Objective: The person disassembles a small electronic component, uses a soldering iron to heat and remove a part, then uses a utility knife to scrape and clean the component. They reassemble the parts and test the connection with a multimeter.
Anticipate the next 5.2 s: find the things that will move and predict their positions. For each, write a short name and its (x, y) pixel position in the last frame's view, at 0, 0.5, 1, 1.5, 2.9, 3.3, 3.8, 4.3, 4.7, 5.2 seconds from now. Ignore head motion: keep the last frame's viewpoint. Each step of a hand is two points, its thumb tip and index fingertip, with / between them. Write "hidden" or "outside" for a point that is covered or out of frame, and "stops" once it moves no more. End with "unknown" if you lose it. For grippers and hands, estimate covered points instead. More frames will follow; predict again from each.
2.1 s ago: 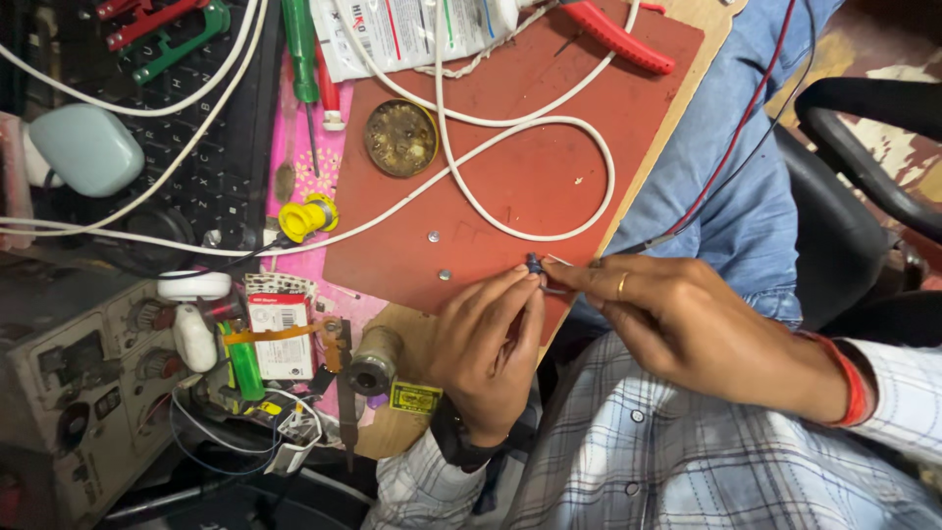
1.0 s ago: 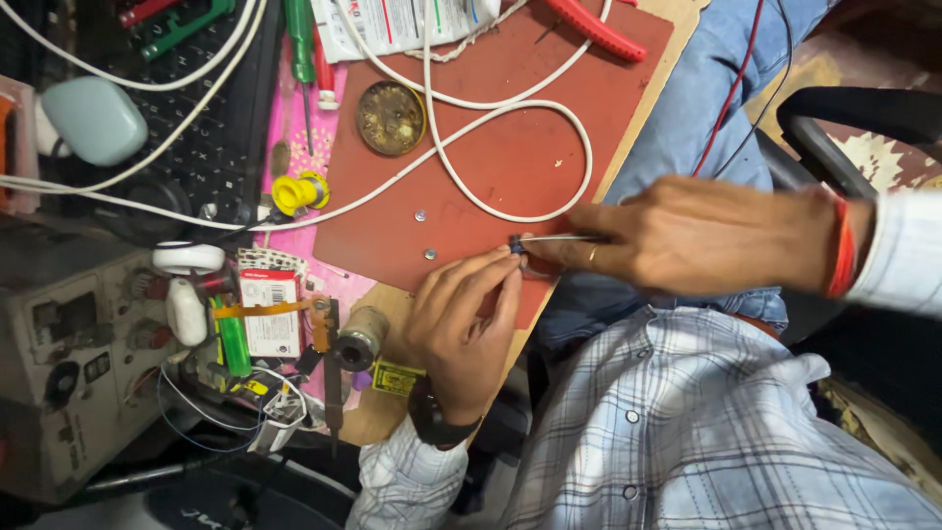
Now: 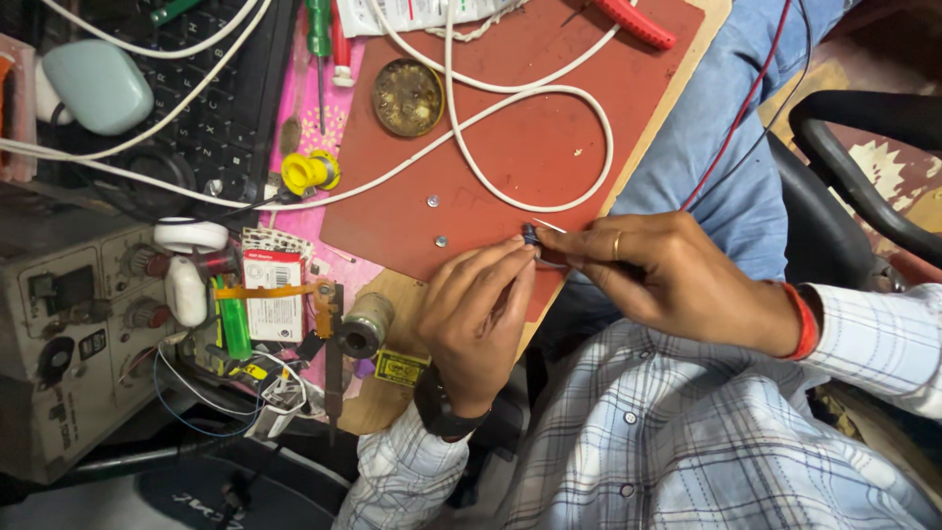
metal tweezers: (552, 227) (563, 199) (537, 112) outside stops
dark blue earbud shell with short grey wire: (530, 234) (533, 240) (543, 252) (542, 242) (550, 244) (550, 235) (548, 225) (545, 221) (548, 221) (534, 243)
small round earbud speaker piece: hidden hidden hidden hidden (579, 212) (581, 211) (579, 204) (577, 199) (569, 197) (560, 210)
left hand: (524, 263)/(523, 247) (518, 260)/(520, 250) (542, 277)/(537, 267) (531, 271)/(530, 264) (530, 255)/(524, 254) (531, 248)/(516, 243) (528, 235)/(514, 229) (525, 232)/(511, 226) (549, 244)/(538, 232) (550, 244)/(525, 242)
right hand: (590, 267)/(546, 231) (608, 235)/(558, 207) (455, 53)/(426, 32) (564, 238)/(547, 215) (592, 210)/(576, 191) (592, 211)/(576, 191) (593, 204)/(575, 182) (589, 197)/(574, 175) (579, 198)/(570, 177) (573, 214)/(572, 189)

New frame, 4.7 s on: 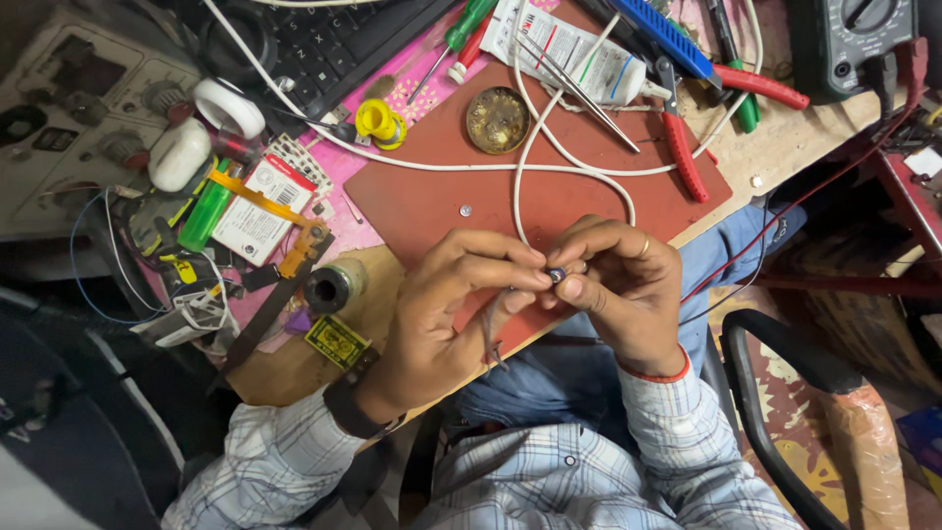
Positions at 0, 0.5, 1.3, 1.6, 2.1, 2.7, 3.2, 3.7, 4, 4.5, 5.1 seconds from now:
dark blue earbud shell with short grey wire: (539, 277) (518, 290) (509, 315) (517, 318) (515, 324) (510, 337) (503, 349) (503, 356) (495, 355) (494, 340) (490, 315)
small round earbud speaker piece: (556, 274) (543, 282) hidden hidden hidden hidden hidden (552, 302) (550, 301) (551, 298) (533, 290)
left hand: (528, 299)/(527, 280) (528, 300)/(513, 282) (517, 309)/(512, 293) (522, 318)/(521, 301) (516, 322)/(522, 299) (517, 329)/(530, 300) (515, 331)/(535, 295) (534, 319)/(541, 302) (535, 317)/(534, 307) (539, 312)/(535, 300) (531, 306)/(526, 296)
right hand: (564, 278)/(565, 258) (552, 290)/(561, 269) (544, 288)/(550, 281) (564, 278)/(563, 276) (556, 300)/(558, 291) (559, 280)/(562, 275) (578, 251)/(576, 236) (552, 300)/(564, 283) (553, 299)/(567, 282) (553, 296)/(571, 282) (652, 275)/(651, 249)

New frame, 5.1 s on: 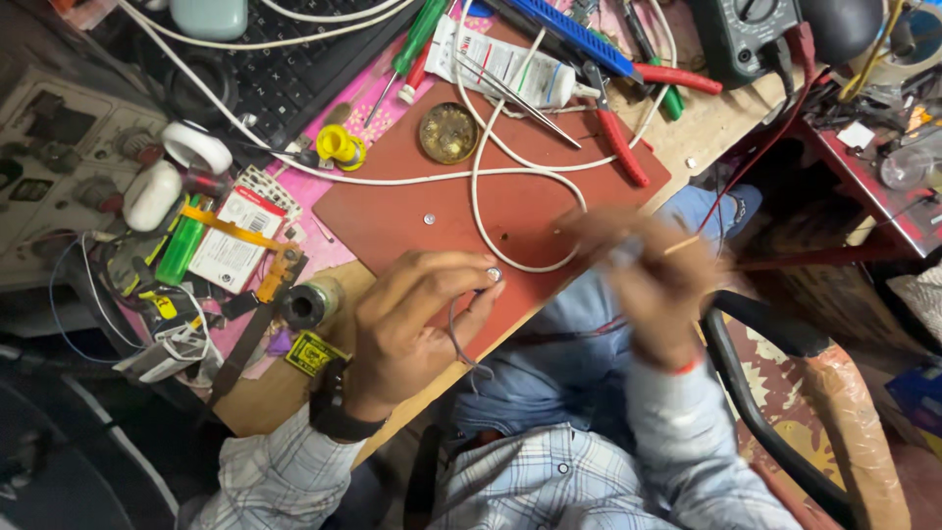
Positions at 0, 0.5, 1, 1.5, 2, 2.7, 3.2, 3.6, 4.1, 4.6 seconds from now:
dark blue earbud shell with short grey wire: (456, 302) (462, 289) (462, 299) (463, 295) (465, 295) (461, 294) (462, 293) (462, 287) (463, 267) (465, 264)
small round earbud speaker piece: (493, 274) hidden hidden hidden hidden hidden hidden hidden (476, 263) (478, 261)
yellow and orange soldering iron: hidden hidden hidden (594, 116) (595, 110) (589, 113) (589, 117) (729, 192) (704, 241) (680, 244)
left hand: (494, 290)/(487, 279) (464, 296)/(476, 272) (467, 292)/(479, 268) (465, 291)/(480, 265) (465, 294)/(477, 270) (475, 278)/(480, 259) (474, 284)/(481, 259) (476, 276)/(481, 256) (473, 273)/(473, 256) (474, 271)/(477, 249)

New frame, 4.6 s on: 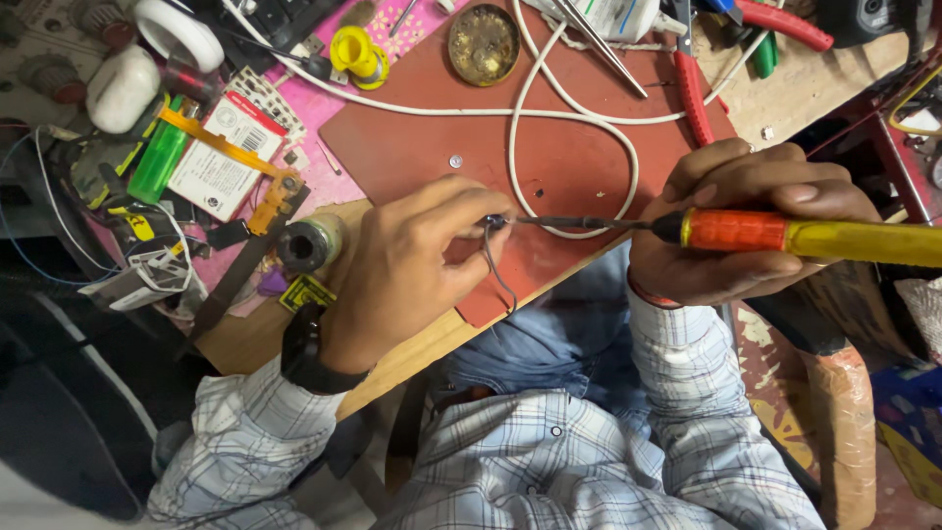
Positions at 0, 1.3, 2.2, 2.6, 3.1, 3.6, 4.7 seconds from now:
yellow and orange soldering iron: (754, 233) (756, 240) (746, 252) (753, 253) (750, 245) (755, 251) (755, 253)
right hand: (792, 266)/(795, 192) (796, 271)/(796, 208) (778, 292)/(791, 223) (792, 301)/(793, 225) (786, 289)/(797, 214) (790, 302)/(792, 225) (796, 305)/(792, 221)

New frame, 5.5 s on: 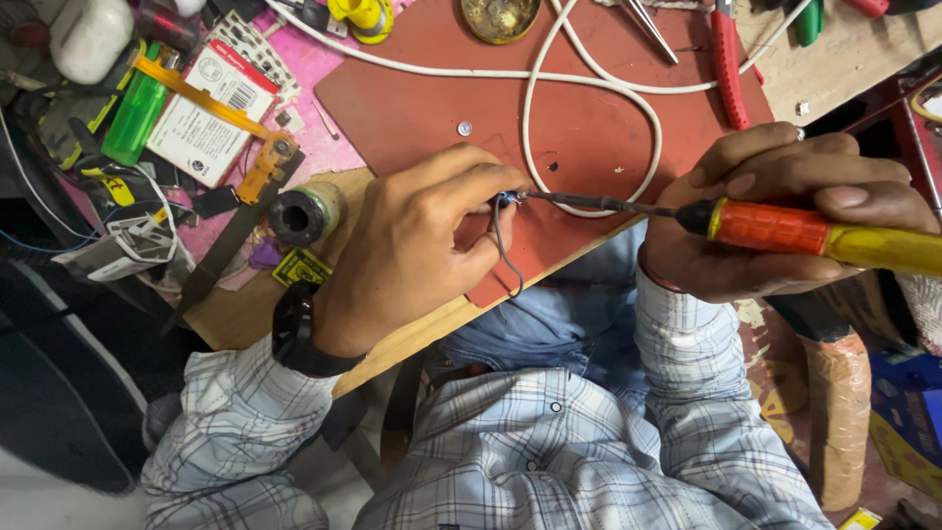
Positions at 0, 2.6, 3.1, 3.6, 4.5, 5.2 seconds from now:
dark blue earbud shell with short grey wire: (505, 199) (339, 126) stops
small round earbud speaker piece: (521, 194) (556, 191) (550, 199) (550, 202) (570, 200) (559, 211)
red multimeter probe with lead: hidden (565, 283) (565, 283) (565, 283) (565, 283) (538, 292)
black multimeter probe with lead: hidden (623, 309) hidden hidden hidden (565, 301)
left hand: (508, 212)/(523, 181) (540, 211)/(561, 182) (549, 213)/(553, 173) (550, 219)/(542, 181) (557, 217)/(555, 188) (540, 220)/(554, 206)

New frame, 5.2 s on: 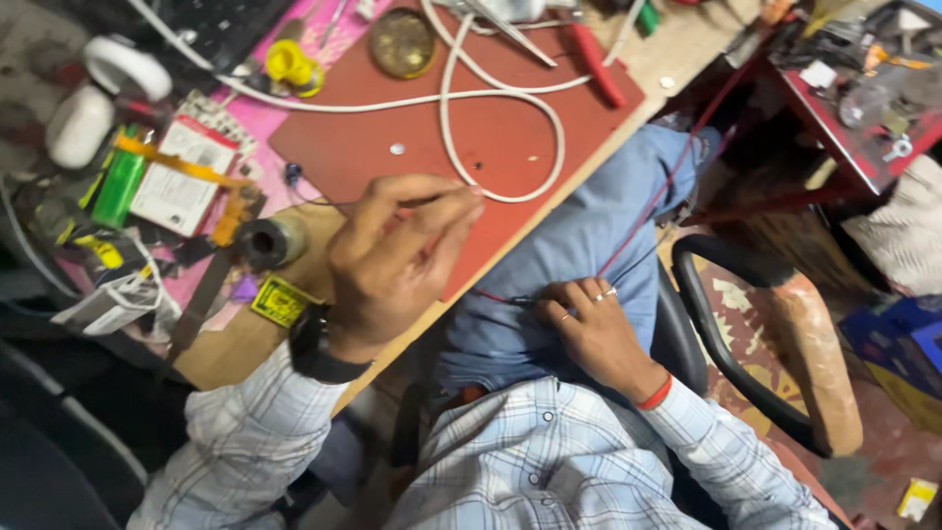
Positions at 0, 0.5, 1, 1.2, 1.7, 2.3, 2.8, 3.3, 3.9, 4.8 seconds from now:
small round earbud speaker piece: (478, 196) (458, 168) (412, 160) (418, 170) (427, 164) (426, 133) (460, 122) (473, 143) stops
red multimeter probe with lead: (508, 299) (476, 301) (499, 243) (516, 134) (629, 157) hidden hidden hidden hidden hidden
black multimeter probe with lead: (533, 300) (648, 269) hidden hidden hidden hidden hidden hidden hidden hidden
left hand: (468, 209)/(470, 189) (447, 180)/(447, 160) (419, 159)/(408, 142) (421, 172)/(413, 156) (437, 172)/(437, 144) (432, 148)/(417, 121) (457, 144)/(452, 116) (468, 163)/(466, 131) (471, 161)/(467, 131) (476, 166)/(470, 130)
right hand: (553, 323)/(534, 299) (663, 264)/(649, 248) (758, 84)/(768, 54) (748, 115)/(755, 88) (747, 86)/(753, 58) (567, 194)/(556, 161) (503, 171)/(482, 147) (525, 136)/(548, 116) (528, 143)/(548, 121) (525, 133)/(550, 111)

